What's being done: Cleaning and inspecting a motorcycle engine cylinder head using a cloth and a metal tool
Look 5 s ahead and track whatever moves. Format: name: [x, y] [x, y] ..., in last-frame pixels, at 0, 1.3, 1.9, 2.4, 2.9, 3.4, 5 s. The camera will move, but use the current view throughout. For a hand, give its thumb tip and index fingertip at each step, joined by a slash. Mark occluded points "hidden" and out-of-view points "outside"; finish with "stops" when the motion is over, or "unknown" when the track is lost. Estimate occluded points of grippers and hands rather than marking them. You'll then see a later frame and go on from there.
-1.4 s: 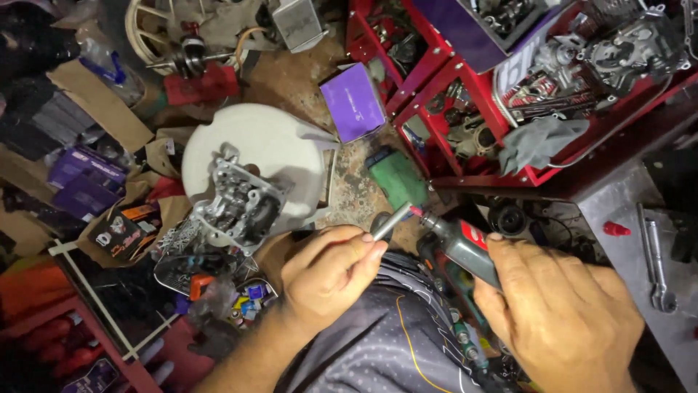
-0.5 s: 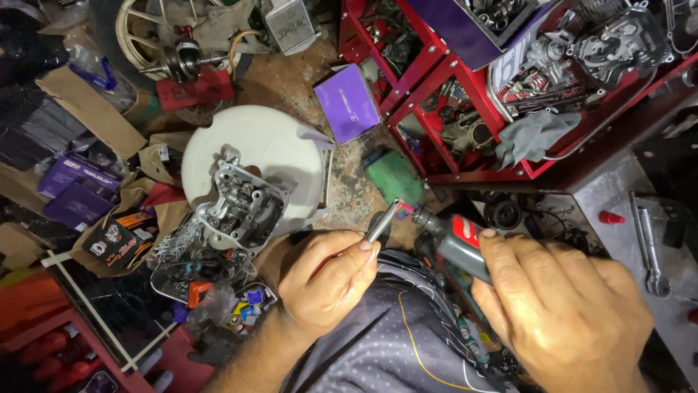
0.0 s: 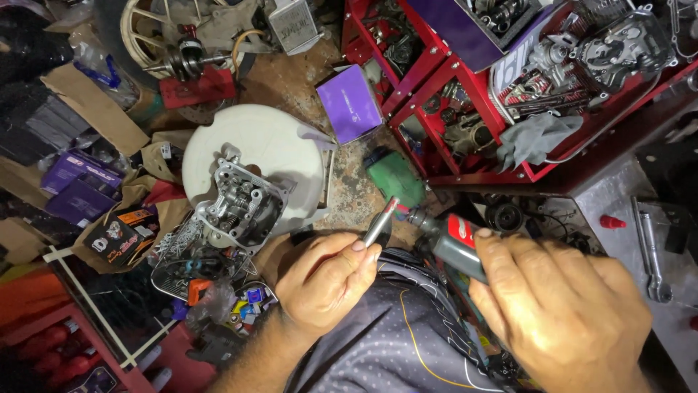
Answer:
silver metal rocker shaft pin: [381, 222] [383, 219] [379, 217] [403, 190] [392, 193] [338, 226] [321, 182]
black lubricant bottle with red nozzle: [458, 245] [462, 251] [493, 240] [655, 270] hidden hidden hidden
aluminium cylinder head: [242, 204] [242, 204] [242, 204] [242, 204] [242, 204] [242, 204] [257, 207]
left hand: [379, 252]/[367, 251] [359, 242]/[342, 252] [360, 231]/[357, 227] [394, 209]/[391, 200] [394, 210]/[391, 199] [347, 238]/[350, 228] [246, 207]/[249, 195]
right hand: [465, 267]/[484, 233] [475, 279]/[484, 243] [483, 251]/[503, 227] [637, 263]/[681, 280] [567, 251]/[587, 251] [349, 254]/[357, 235] [337, 187]/[339, 173]

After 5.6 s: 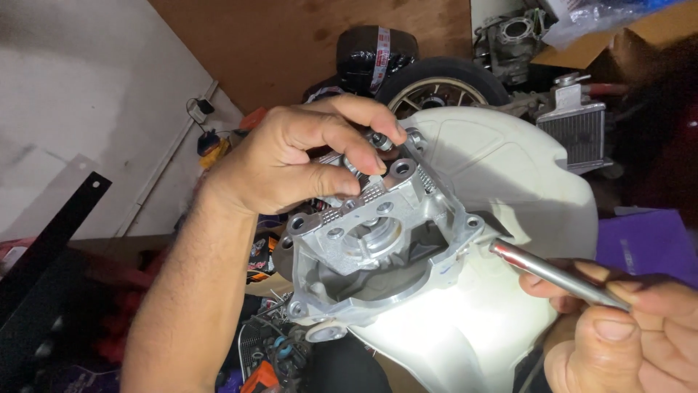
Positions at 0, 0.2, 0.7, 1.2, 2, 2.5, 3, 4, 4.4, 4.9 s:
silver metal rocker shaft pin: [558, 275] [559, 279] [558, 286] [551, 278] [540, 290] [531, 289] [527, 252] [499, 215] [488, 213] [495, 217]
aluminium cylinder head: [376, 235] [376, 235] [375, 239] [370, 242] [377, 248] [376, 249] [374, 248] [380, 246] [369, 241] [376, 246]
left hand: [360, 185]/[375, 167] [364, 179]/[383, 170] [365, 181]/[379, 174] [348, 198]/[373, 180] [361, 188]/[380, 175] [362, 190]/[375, 174] [363, 187]/[375, 173] [371, 195]/[381, 170] [358, 200]/[397, 162] [362, 204]/[405, 167]
right hand: [615, 312]/[638, 289] [615, 310]/[639, 292] [617, 319]/[642, 297] [602, 318]/[621, 288] [592, 328]/[608, 302] [585, 326]/[605, 301] [573, 290]/[602, 267] [547, 236]/[561, 216] [534, 235]/[549, 219] [544, 241]/[551, 223]

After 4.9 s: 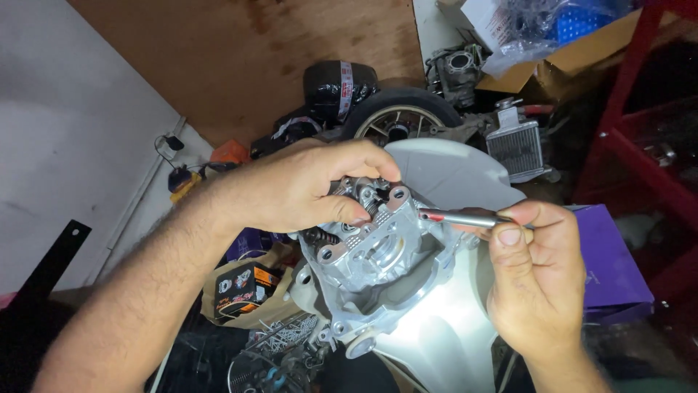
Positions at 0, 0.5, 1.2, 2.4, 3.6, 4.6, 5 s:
silver metal rocker shaft pin: [469, 218] [470, 225] [466, 230] [461, 232] [428, 240] [414, 224] [414, 222]
left hand: [364, 218]/[396, 186] [374, 218]/[384, 201] [373, 212]/[380, 204] [367, 216]/[390, 200] [375, 211]/[390, 196] [378, 207]/[393, 192] [383, 206]/[396, 192]
right hand: [507, 232]/[510, 219] [509, 240]/[516, 226] [510, 241]/[516, 225] [492, 248]/[506, 232] [426, 270]/[486, 272] [396, 233]/[452, 240] [410, 227]/[438, 215]

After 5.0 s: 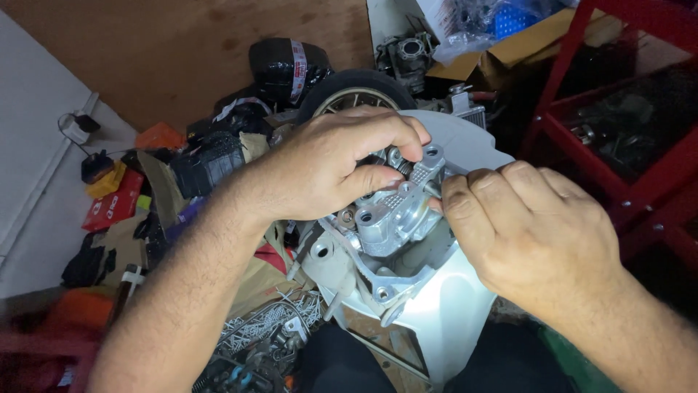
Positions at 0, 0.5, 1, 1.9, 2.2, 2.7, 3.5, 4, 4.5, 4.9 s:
silver metal rocker shaft pin: [433, 191] [431, 190] [430, 192] [447, 177] [452, 172] hidden hidden hidden hidden hidden
aluminium cylinder head: [395, 221] [393, 222] [393, 224] [396, 221] [396, 217] [399, 216] [404, 222] [395, 200] [416, 198] [414, 208]
left hand: [396, 177]/[414, 160] [397, 179]/[415, 160] [398, 178]/[416, 162] [401, 176]/[420, 161] [400, 176]/[418, 154] [377, 190]/[406, 123] [403, 240]/[395, 182] [410, 236]/[400, 181] [410, 220]/[397, 177] [405, 229]/[394, 180]
right hand: [431, 196]/[457, 183] [436, 184]/[455, 185] [462, 169]/[450, 185] [454, 174]/[450, 184] [462, 187]/[468, 179] [461, 243]/[491, 197] [470, 206]/[471, 188] [400, 181]/[415, 160] [452, 208]/[461, 209] [452, 218]/[457, 227]

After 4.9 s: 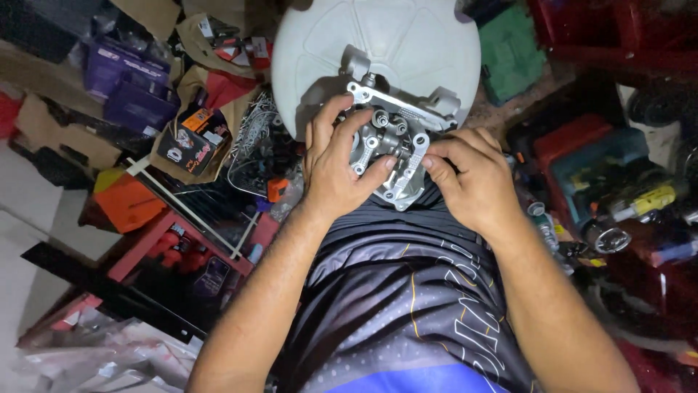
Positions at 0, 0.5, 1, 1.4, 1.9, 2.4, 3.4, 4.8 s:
aluminium cylinder head: [395, 142] [390, 141] [384, 143] [387, 142] [388, 144] [393, 139] [358, 133] hidden
left hand: [392, 160]/[369, 114] [391, 157]/[370, 114] [388, 159]/[366, 114] [388, 159]/[366, 115] [389, 160]/[366, 115] [389, 158]/[367, 114] [378, 154]/[358, 116] unknown
right hand: [426, 155]/[428, 153] [422, 166]/[424, 158] [429, 167]/[419, 159] [421, 166]/[419, 159] [419, 164]/[419, 160] [473, 159]/[473, 153] [534, 176]/[528, 184] [601, 193]/[592, 191]

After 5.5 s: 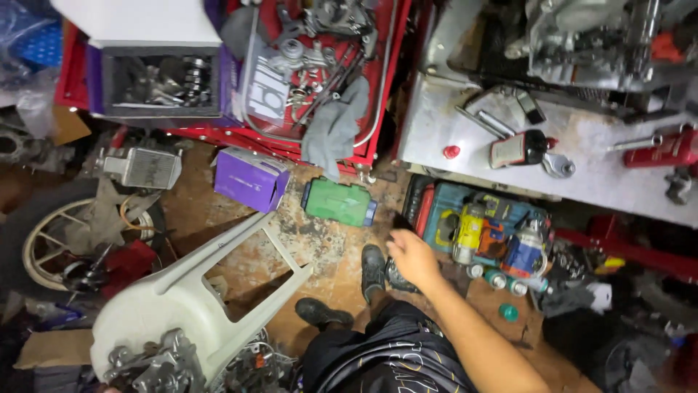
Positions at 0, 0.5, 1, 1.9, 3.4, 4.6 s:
grey cloth: [333, 131] [304, 141] [230, 237] [241, 221] [403, 357] [284, 164]
right hand: [390, 244]/[393, 235] [308, 171]/[312, 171] [237, 219]/[249, 225] [261, 219]/[257, 198] [490, 368]/[486, 341] [431, 314]/[437, 308]

